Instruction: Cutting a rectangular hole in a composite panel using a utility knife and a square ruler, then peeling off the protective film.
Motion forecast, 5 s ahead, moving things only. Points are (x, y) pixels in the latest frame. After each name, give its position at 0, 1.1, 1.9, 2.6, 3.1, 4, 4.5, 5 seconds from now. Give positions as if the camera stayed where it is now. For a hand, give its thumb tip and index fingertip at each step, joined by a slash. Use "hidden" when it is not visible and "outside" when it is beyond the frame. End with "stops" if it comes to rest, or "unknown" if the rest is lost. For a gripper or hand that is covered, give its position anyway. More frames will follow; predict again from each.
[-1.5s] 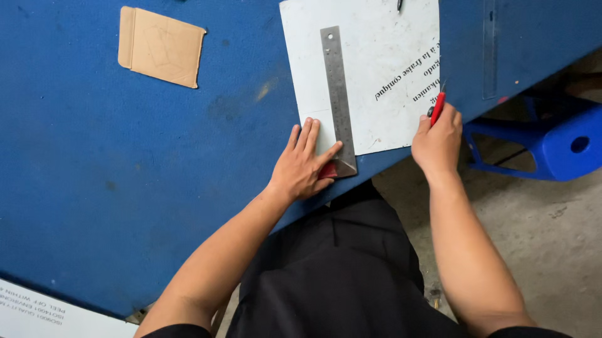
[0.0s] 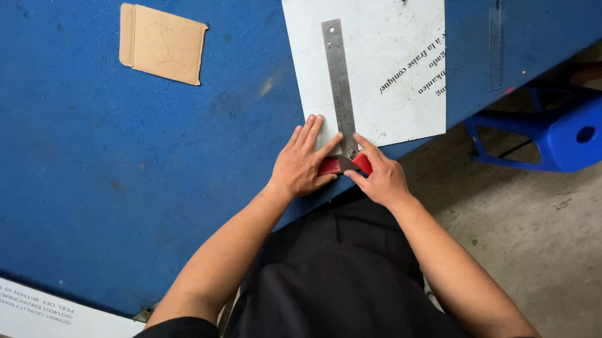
steel try square with red handle: (340, 101) (341, 100) (341, 90) (342, 90) (342, 87) (343, 92) stops
red utility knife: (362, 163) (366, 144) (340, 123) (339, 119) (339, 118) (342, 134) (344, 146) (348, 157)
left hand: (333, 178)/(344, 135) (335, 162)/(332, 128) stops
right hand: (346, 174)/(357, 155) (355, 145)/(348, 153) (332, 135)/(343, 123) (333, 132)/(343, 127) (334, 132)/(344, 130) (338, 149)/(347, 145) (339, 159)/(348, 157) (345, 168)/(356, 165)

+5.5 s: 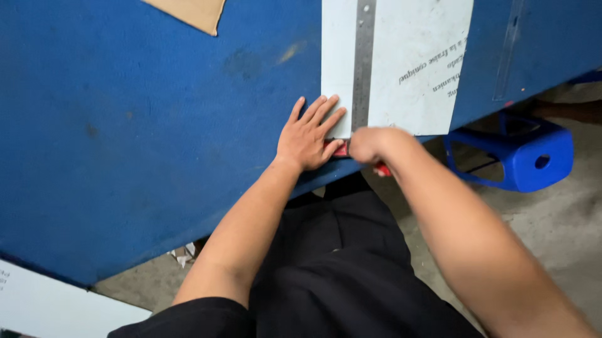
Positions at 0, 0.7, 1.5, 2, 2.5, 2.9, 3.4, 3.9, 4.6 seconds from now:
steel try square with red handle: (361, 80) (370, 78) (311, 115) (282, 126) stops
red utility knife: (382, 169) (458, 117) (523, 55) stops
large white composite panel: (394, 58) (394, 58) (394, 58) (403, 54) (395, 68) (394, 70) (397, 71) (394, 71) (396, 61)
left hand: (343, 143)/(345, 109) (349, 136)/(353, 100) (298, 182)/(297, 163) (397, 132)/(341, 115) (387, 112)/(379, 115) (406, 121)/(392, 127) (407, 121)/(395, 129) (403, 124)/(389, 129) (383, 117)/(371, 116)
right hand: (352, 156)/(367, 162) (451, 72)/(436, 77) (470, 102)/(479, 78) (451, 110)/(494, 85) (489, 78)/(474, 96) (485, 77)/(471, 95) (490, 75)/(475, 92) (482, 80)/(469, 97) (487, 67)/(544, 20)

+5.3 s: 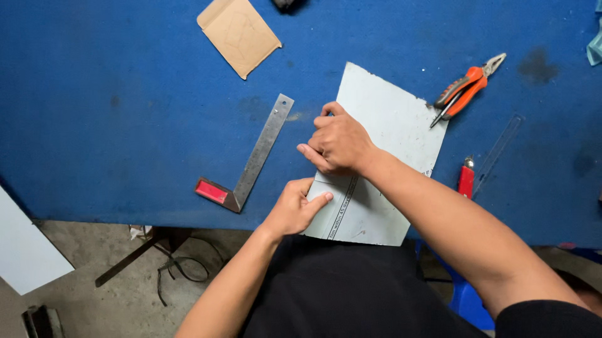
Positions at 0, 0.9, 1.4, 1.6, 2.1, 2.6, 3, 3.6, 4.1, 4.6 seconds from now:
large white composite panel: (376, 152) (368, 148) (367, 147) (366, 146) (366, 145) (372, 146) (368, 146) (372, 149) (365, 154) (366, 159)
left hand: (328, 196)/(318, 204) (311, 181)/(308, 185) (309, 178)/(307, 184) (310, 180)/(306, 184) (308, 176)/(306, 180) (313, 175)/(311, 175) (319, 189)/(316, 184) (328, 185)/(326, 181) (311, 181)/(307, 176) (315, 184)/(314, 178)
right hand: (299, 147)/(324, 155) (289, 134)/(305, 140) (287, 133)/(303, 138) (287, 133)/(303, 140) (289, 135)/(307, 141) (294, 133)/(316, 143) (290, 135)/(313, 145) (291, 127)/(316, 138) (324, 130)/(320, 124) (337, 189)/(343, 164)

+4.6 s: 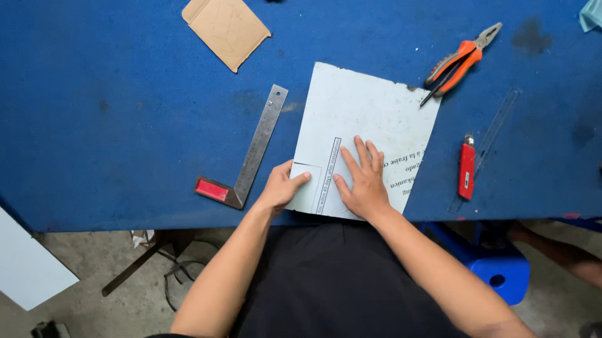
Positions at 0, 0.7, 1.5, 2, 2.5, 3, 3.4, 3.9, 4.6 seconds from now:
small rectangular panel piece: (304, 189) (309, 190) (304, 186) (303, 188) (303, 188) (239, 186) (209, 178) (273, 194) (322, 178)
left hand: (315, 172)/(313, 167) (327, 174)/(315, 163) (322, 176)/(300, 161) (324, 180)/(299, 165) (321, 184)/(297, 166) (251, 173)/(225, 162) (219, 165)/(195, 148) (245, 161)/(294, 165) (297, 160)/(330, 145)
right hand: (338, 176)/(342, 149) (360, 222)/(346, 197) (351, 218)/(337, 195) (355, 218)/(338, 196) (354, 217)/(339, 196) (351, 212)/(337, 192) (352, 218)/(335, 189) (283, 220)/(297, 171) (324, 215)/(341, 157)

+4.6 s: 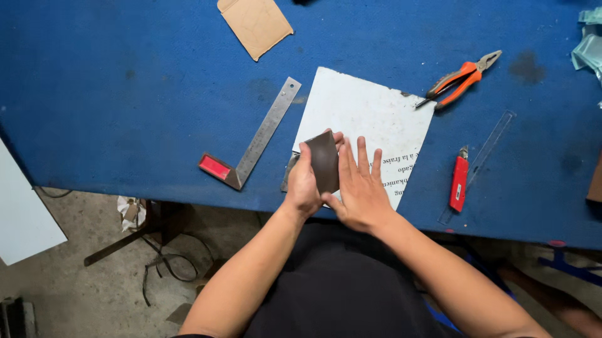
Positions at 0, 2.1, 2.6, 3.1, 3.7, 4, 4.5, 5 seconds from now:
small rectangular panel piece: (322, 163) (306, 147) (323, 168) (303, 168) (281, 124) (286, 129) (279, 121) (282, 126)
dark grey cloth: hidden outside (337, 110) (320, 142) (299, 118) (284, 114) (283, 133) (284, 133)
left hand: (301, 142)/(334, 134) (280, 125)/(317, 114) (305, 118)/(351, 147) (298, 118)/(336, 165) (260, 100)/(310, 106) (248, 101)/(305, 101) (249, 93)/(299, 91) (268, 96)/(293, 95)
right hand: (318, 198)/(342, 147) (515, 1)/outside (322, 147)/(324, 148) (323, 121)/(316, 136) (285, 152)/(286, 123) (271, 156)/(296, 108) (261, 206)/(270, 138) (290, 175)/(279, 147)

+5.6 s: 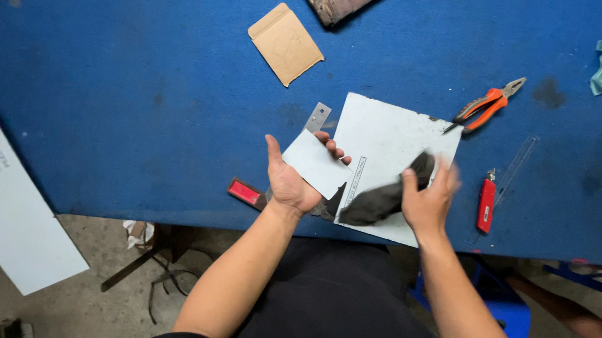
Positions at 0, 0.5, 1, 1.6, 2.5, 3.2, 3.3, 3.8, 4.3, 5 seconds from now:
small rectangular panel piece: (317, 164) (322, 167) (317, 170) (317, 170) (313, 176) (312, 194) (313, 195) (313, 207) (313, 216) (292, 194)
white and black protective film: hidden (322, 167) (316, 171) (317, 168) (311, 170) (308, 176) (309, 177) (330, 184) (343, 174) (452, 95)
left hand: (264, 137)/(325, 136) (282, 133)/(335, 141) (283, 135)/(333, 152) (285, 133)/(335, 153) (318, 212)/(333, 160) (322, 210)/(333, 174) (320, 209)/(334, 172) (318, 221)/(339, 200) (314, 231)/(336, 222) (298, 196)/(309, 190)
right hand: (408, 173)/(438, 157) (329, 204)/(326, 203) (321, 204)/(324, 206) (336, 188)/(334, 199) (321, 191)/(318, 193) (335, 180)/(332, 182) (337, 180)/(333, 183) (353, 163)/(351, 166) (369, 144)/(365, 147) (408, 127)/(459, 115)

